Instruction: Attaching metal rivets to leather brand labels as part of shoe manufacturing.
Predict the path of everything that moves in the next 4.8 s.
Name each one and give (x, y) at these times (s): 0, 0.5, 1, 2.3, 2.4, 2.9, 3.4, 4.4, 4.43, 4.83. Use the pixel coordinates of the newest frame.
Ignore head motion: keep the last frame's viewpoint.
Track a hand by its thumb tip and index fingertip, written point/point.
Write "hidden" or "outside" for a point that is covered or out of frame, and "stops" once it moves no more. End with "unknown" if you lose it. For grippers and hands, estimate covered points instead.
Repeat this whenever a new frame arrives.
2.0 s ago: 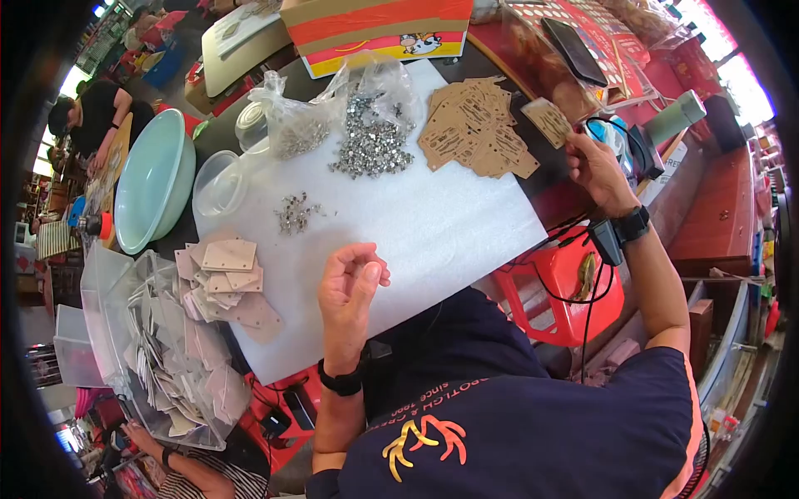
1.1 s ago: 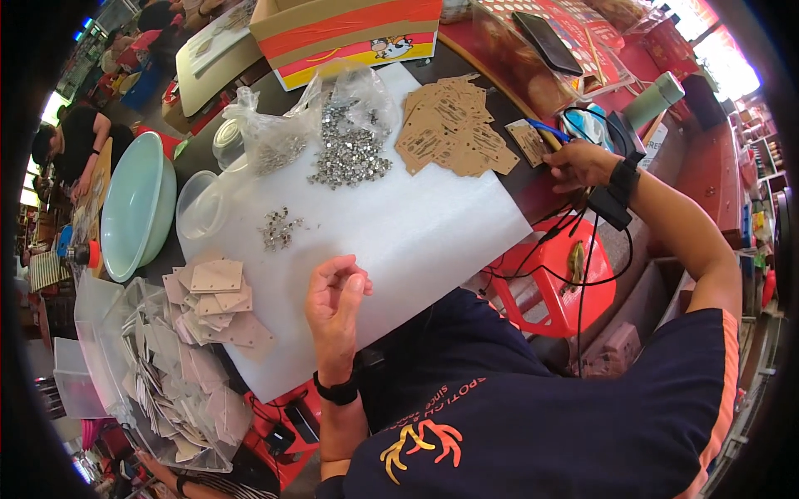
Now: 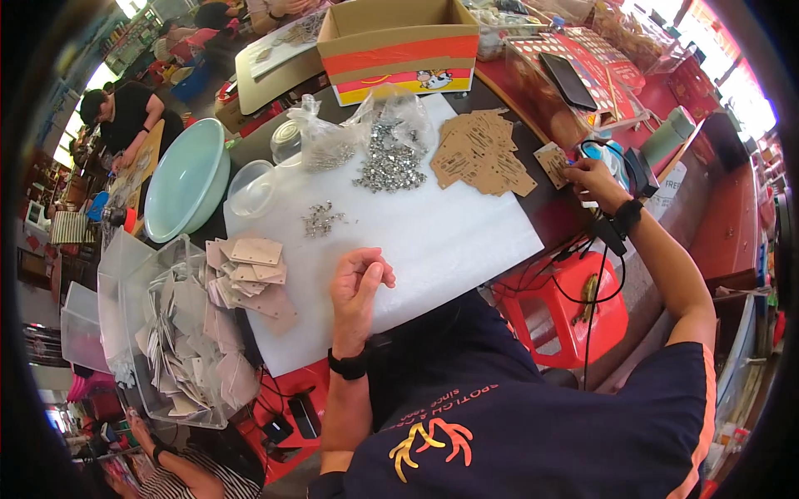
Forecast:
brown leather label with backing attached: (552, 163) outside hidden hidden hidden hidden hidden hidden hidden hidden
brown printed leather label: hidden hidden (451, 142) (387, 280) (364, 302) (314, 346) (315, 346) (336, 313) (338, 309) (354, 283)
grey backing piece with holes: hidden hidden hidden hidden hidden hidden (256, 248) (340, 236) (345, 232) (389, 213)
left hand: (376, 266)/(379, 252) (384, 260)/(387, 247) (374, 268)/(379, 254) (376, 302)/(376, 278) (360, 311)/(361, 287) (309, 349)/(314, 331) (311, 349)/(315, 330) (337, 317)/(337, 297) (340, 314)/(340, 294) (354, 289)/(349, 270)
right hand: (564, 171)/(568, 175) outside/(527, 7) (461, 154)/(454, 140) (402, 258)/(400, 263) (374, 283)/(377, 290) (288, 255)/(260, 242) (286, 248)/(272, 243) (372, 217)/(378, 227) (378, 215)/(384, 224) (422, 205)/(424, 214)

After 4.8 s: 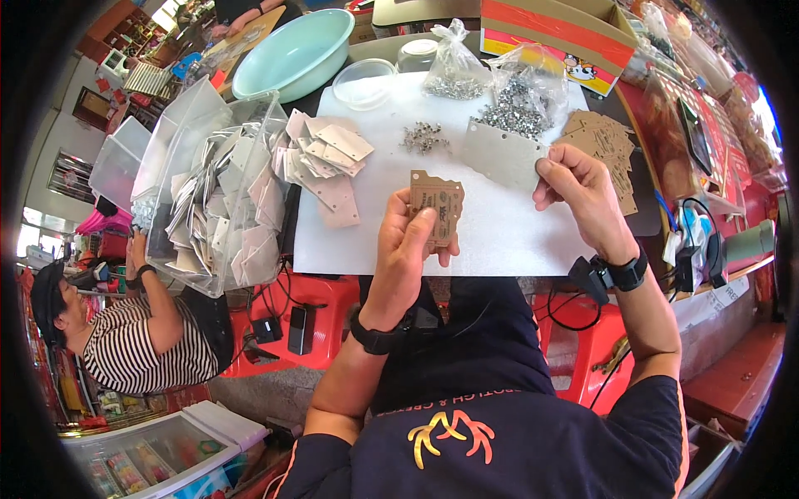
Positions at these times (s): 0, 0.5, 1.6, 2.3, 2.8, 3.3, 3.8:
brown printed leather label: (437, 208) (468, 216) (470, 216) (470, 214) (472, 221) (471, 231) (475, 189)
grey backing piece with holes: (504, 156) (492, 175) (466, 194) (462, 189) (455, 194) (453, 196) (474, 154)
left hand: (435, 213)/(437, 193) (458, 224)/(452, 198) (457, 202)/(440, 154) (457, 204)/(459, 180) (468, 209)/(472, 190) (462, 207)/(467, 196) (470, 215)/(474, 209)
right hand: (541, 164)/(537, 176) (529, 182)/(525, 187) (502, 214)/(494, 212) (498, 213)/(498, 226) (494, 207)/(501, 226) (487, 215)/(494, 223) (499, 185)/(492, 190)

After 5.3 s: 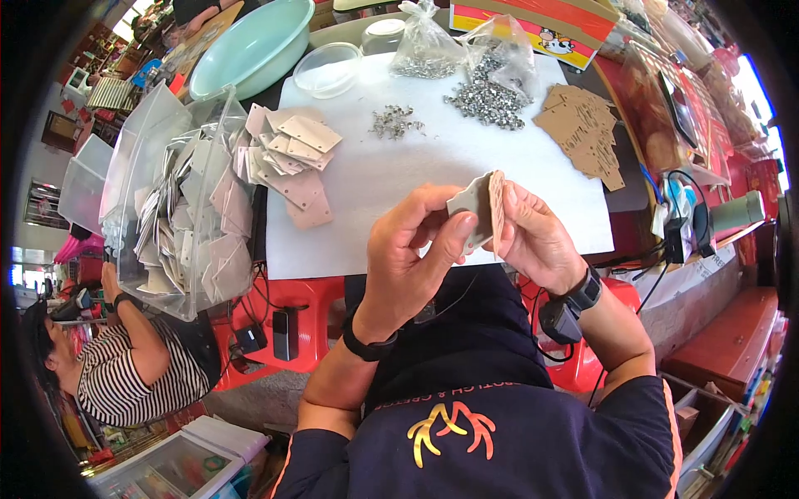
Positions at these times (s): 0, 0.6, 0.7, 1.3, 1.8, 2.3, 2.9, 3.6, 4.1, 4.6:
brown printed leather label: (497, 212) (480, 195) (478, 195) (468, 189) (475, 186) (480, 180) (506, 191) (477, 182) stops
grey backing piece with holes: (471, 210) (435, 190) (432, 188) (417, 173) (425, 167) (435, 158) (467, 186) (430, 157) stops
left hand: (467, 219)/(466, 193) (443, 201)/(450, 187) (441, 199)/(447, 185) (431, 187)/(434, 171) (437, 179)/(437, 165) (444, 171)/(447, 157) (446, 173)/(458, 161) (431, 169)/(444, 158) (442, 177)/(442, 160) (446, 175)/(446, 161)
right hand: (512, 186)/(483, 184) (515, 186)/(499, 193) (515, 187)/(498, 192) (507, 182)/(491, 184) (513, 177)/(496, 182) (517, 174)/(503, 174) (526, 169)/(511, 187) (516, 175)/(504, 178) (514, 176)/(505, 182) (518, 178)/(501, 186)

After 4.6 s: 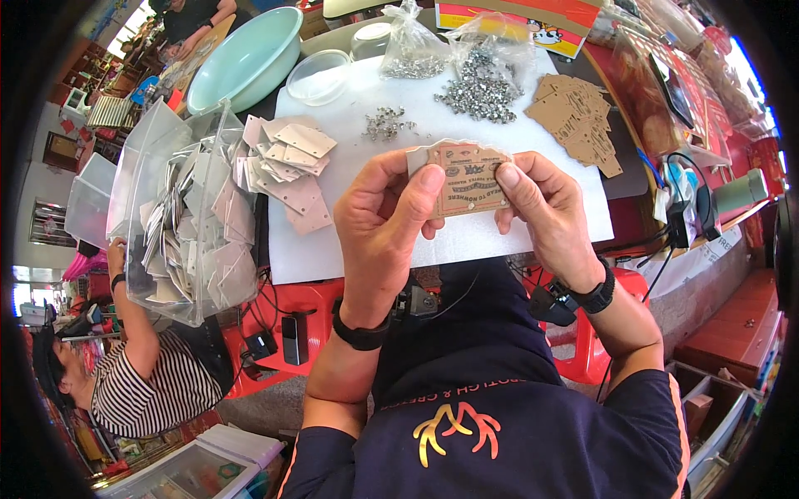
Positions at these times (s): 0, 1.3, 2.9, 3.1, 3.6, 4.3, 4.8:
brown printed leather label: (464, 180) (457, 169) (408, 221) (406, 221) (412, 218) (457, 212) (459, 213)
grey backing piece with holes: (417, 160) (406, 150) (373, 214) (371, 214) (374, 211) (424, 190) (431, 194)
left hand: (431, 171)/(432, 158) (418, 157)/(418, 159) (380, 217)/(384, 209) (381, 217)/(384, 209) (383, 215)/(387, 204) (437, 197)/(438, 191) (443, 204)/(441, 197)
right hand: (507, 170)/(491, 179) (506, 165)/(481, 176) (439, 128)/(447, 125) (440, 130)/(445, 126) (437, 133)/(442, 127) (443, 179)/(447, 186) (453, 183)/(452, 192)

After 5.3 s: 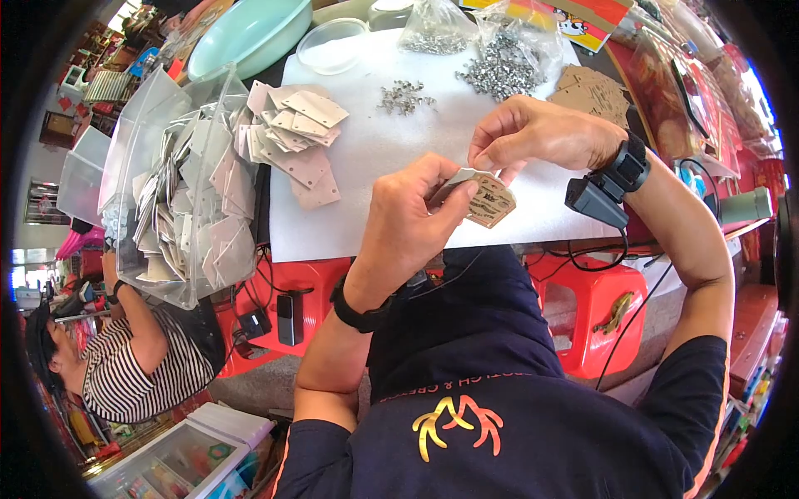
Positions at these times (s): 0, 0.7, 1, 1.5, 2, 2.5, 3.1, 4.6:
brown printed leather label: (486, 198) (484, 191) (486, 192) (487, 191) (475, 181) (465, 184) (446, 184) (448, 185)
grey backing piece with holes: (454, 181) (454, 170) (455, 168) (455, 167) (447, 150) (437, 154) (416, 157) (414, 161)
left hand: (465, 187)/(460, 182) (467, 177)/(461, 176) (469, 176)/(464, 174) (469, 174)/(466, 173) (460, 156)/(459, 153) (448, 157)/(449, 150) (426, 162)/(428, 156) (427, 162)/(431, 154)
right hand: (485, 163)/(477, 174) (488, 167)/(474, 163) (488, 165)/(472, 162) (482, 166)/(474, 157) (477, 151)/(473, 150) (487, 180)/(491, 192) (513, 128)/(513, 136) (528, 150)/(529, 146)

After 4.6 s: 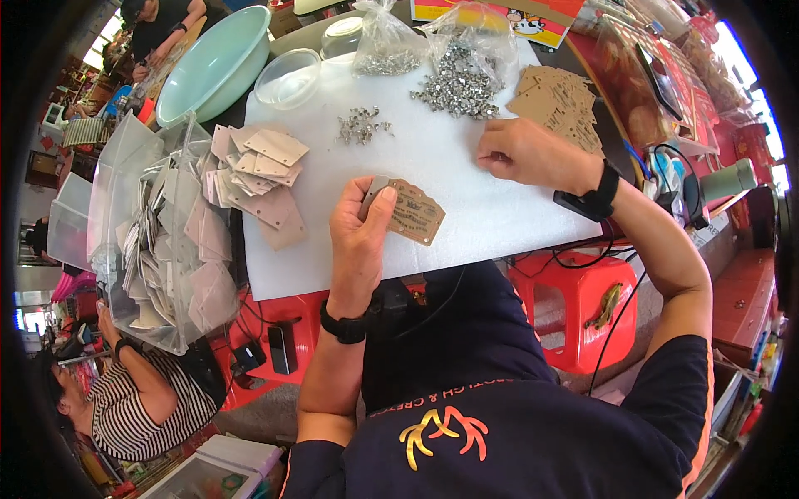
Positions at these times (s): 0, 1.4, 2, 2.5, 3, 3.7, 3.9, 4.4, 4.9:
brown printed leather label: (411, 211) (431, 218) (432, 218) (447, 222) (419, 201) (356, 215) (358, 216) (361, 217) (365, 212)
grey backing piece with holes: (375, 191) (395, 199) (398, 199) (413, 197) (383, 179) (318, 201) (320, 202) (326, 200) (329, 196)
small silver rivet cap: hidden (415, 185) (417, 189) (410, 180) (403, 172) (333, 189) (335, 190) (341, 190) (345, 184)
left hand: (387, 191)/(391, 182) (414, 193)/(410, 188) (416, 198)/(409, 191) (426, 204)/(417, 194) (391, 187)/(389, 177) (348, 212)/(352, 190) (348, 215)/(352, 194) (353, 217)/(357, 196) (358, 211)/(364, 189)
right hand: (491, 163)/(493, 158) (433, 192)/(438, 185) (434, 195)/(431, 183) (441, 194)/(445, 189) (448, 214)/(452, 222) (408, 159)/(417, 162) (411, 119)/(417, 121) (401, 130)/(409, 123) (447, 158)/(449, 155)

